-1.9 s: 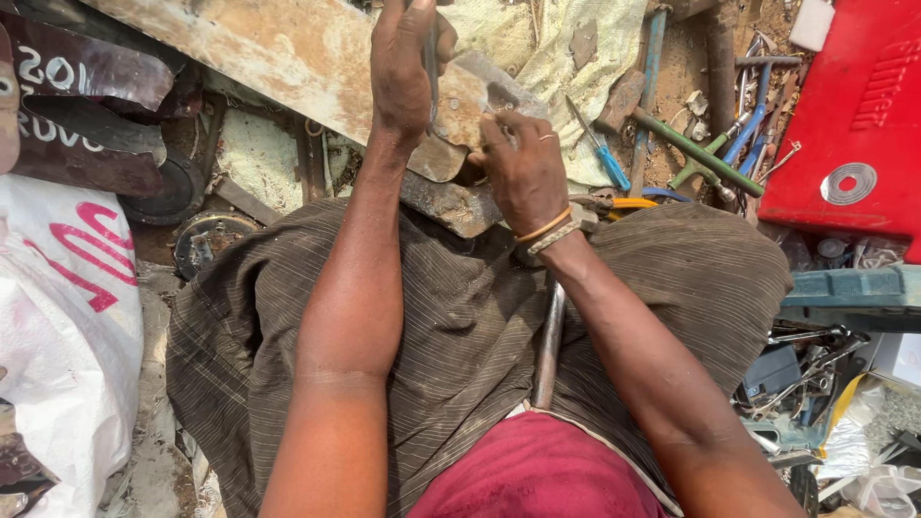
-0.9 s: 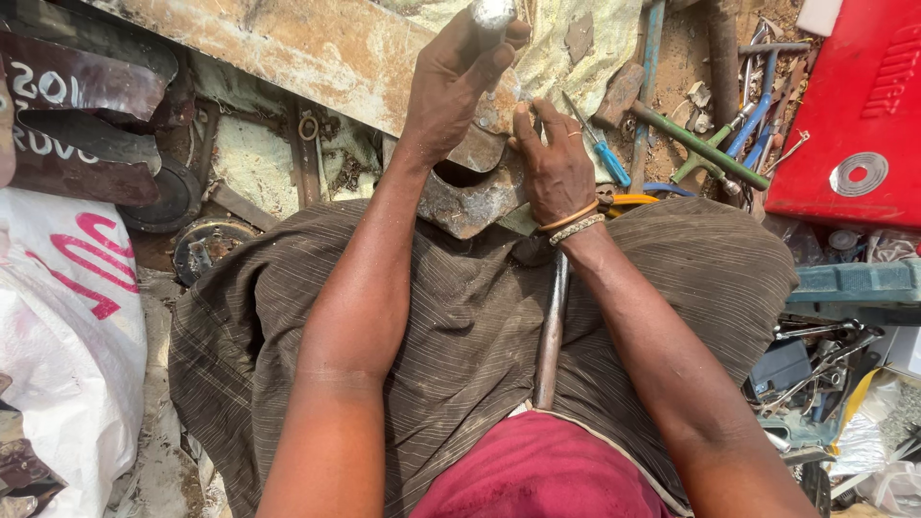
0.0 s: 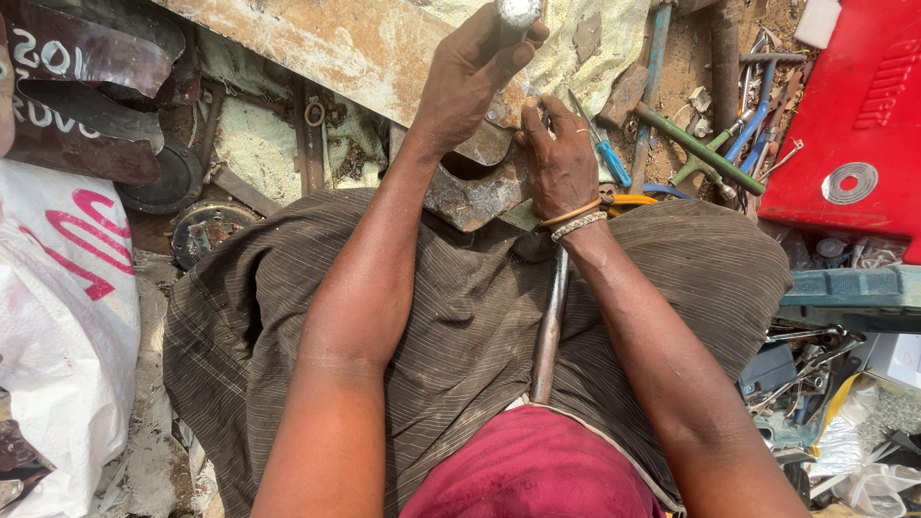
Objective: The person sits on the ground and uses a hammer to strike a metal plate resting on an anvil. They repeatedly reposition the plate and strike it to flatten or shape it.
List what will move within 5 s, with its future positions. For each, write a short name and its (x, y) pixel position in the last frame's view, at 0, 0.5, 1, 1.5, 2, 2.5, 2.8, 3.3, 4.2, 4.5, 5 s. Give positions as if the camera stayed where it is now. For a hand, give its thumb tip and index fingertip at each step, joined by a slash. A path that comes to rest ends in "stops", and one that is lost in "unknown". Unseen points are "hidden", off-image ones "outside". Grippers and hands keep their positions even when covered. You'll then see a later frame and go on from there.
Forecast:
steel hammer: (553, 309) (550, 293) (573, 289) (810, 185) (904, 170) (675, 269) (627, 244) (571, 286) (556, 286) stops
steel chisel punch: (512, 29) (533, 41) (528, 35) (536, 38) (533, 38) (508, 46) (531, 85) (490, 65) (455, 24) (461, 25) (491, 33)
long rusty metal plate: (331, 43) (338, 56) (338, 56) (338, 56) (338, 56) (338, 56) (338, 56) (338, 56) (304, 22) (317, 15) (330, 22)
left hand: (526, 58)/(534, 17) (538, 73)/(542, 46) (542, 69)/(542, 47) (540, 77)/(541, 57) (541, 71)/(534, 61) (518, 42)/(523, 22) (548, 99)/(544, 83) (497, 36)/(489, 45) outside/(465, 19) outside/(464, 16) (516, 36)/(510, 41)
right hand: (519, 139)/(526, 104) (546, 264)/(592, 205) (571, 234)/(550, 233) (644, 109)/(662, 107) (837, 207)/(835, 192) (650, 243)/(644, 263) (597, 235)/(599, 249) (556, 254)/(551, 268) (526, 117)/(521, 87) (507, 93)/(503, 66) (532, 104)/(526, 85)

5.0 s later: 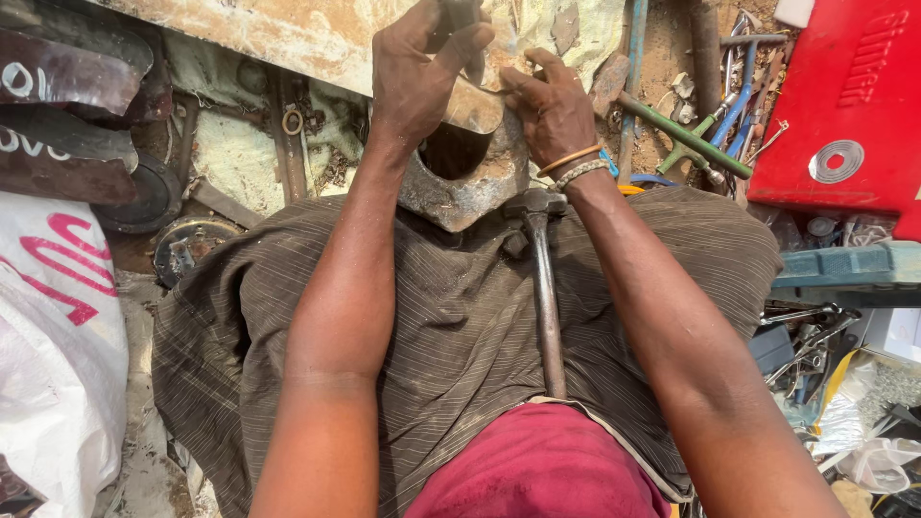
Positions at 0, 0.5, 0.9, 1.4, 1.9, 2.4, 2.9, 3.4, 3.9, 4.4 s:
steel hammer: (545, 285) (538, 280) (535, 281) (745, 241) (609, 127) (606, 114) (640, 245) (582, 231) (536, 286) (536, 286)
steel chisel punch: (463, 29) (471, 17) (473, 21) (497, 24) (489, 64) (502, 17) (501, 63) (517, 51) (274, 95) hidden
long rusty metal plate: (288, 29) (276, 60) (276, 60) (276, 60) (276, 60) (276, 60) (276, 60) (276, 60) (276, 60) (294, 77)
left hand: (488, 31)/(483, 36) (497, 40)/(489, 29) (497, 48)/(488, 28) (512, 63)/(504, 39) (516, 66)/(510, 33) (512, 69)/(507, 45) (509, 69)/(507, 54) (528, 60)/(519, 53) (309, 105)/(265, 123) (277, 5)/(271, 27)
right hand: (513, 99)/(506, 79) (508, 300)/(536, 251) (527, 287)/(551, 244) (670, 282)/(685, 276) (589, 164)/(597, 170) (576, 159)/(586, 159) (617, 250)/(614, 267) (565, 228)/(564, 244) (561, 139)/(592, 89) (492, 97)/(514, 80)

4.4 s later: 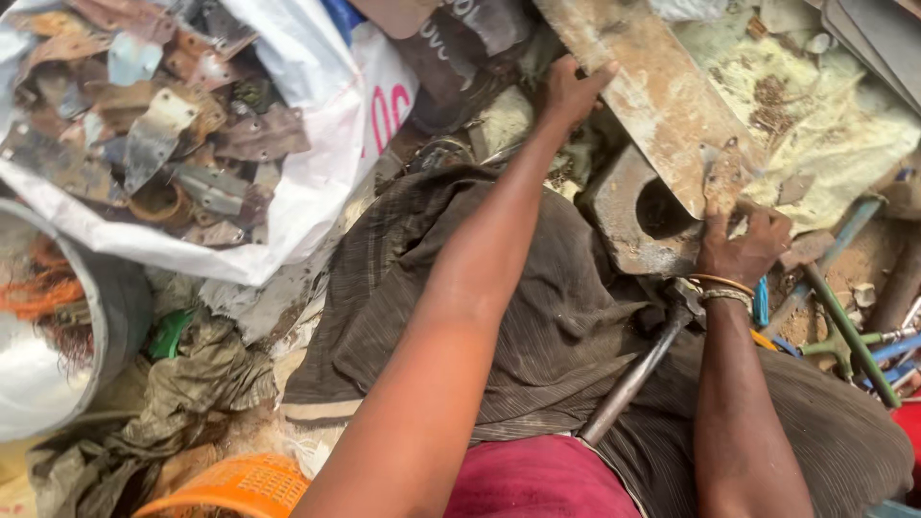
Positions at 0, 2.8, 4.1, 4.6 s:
steel hammer: (645, 363) (645, 363) (742, 385) (678, 321)
long rusty metal plate: (651, 89) outside (647, 176) (634, 183)
left hand: (618, 60)/(593, 71) (689, 92)/(674, 100) (624, 134)/(571, 95) (617, 132)/(574, 94)
right hand: (715, 205)/(741, 205) outside (714, 378)/(715, 376) (659, 332)/(668, 348)

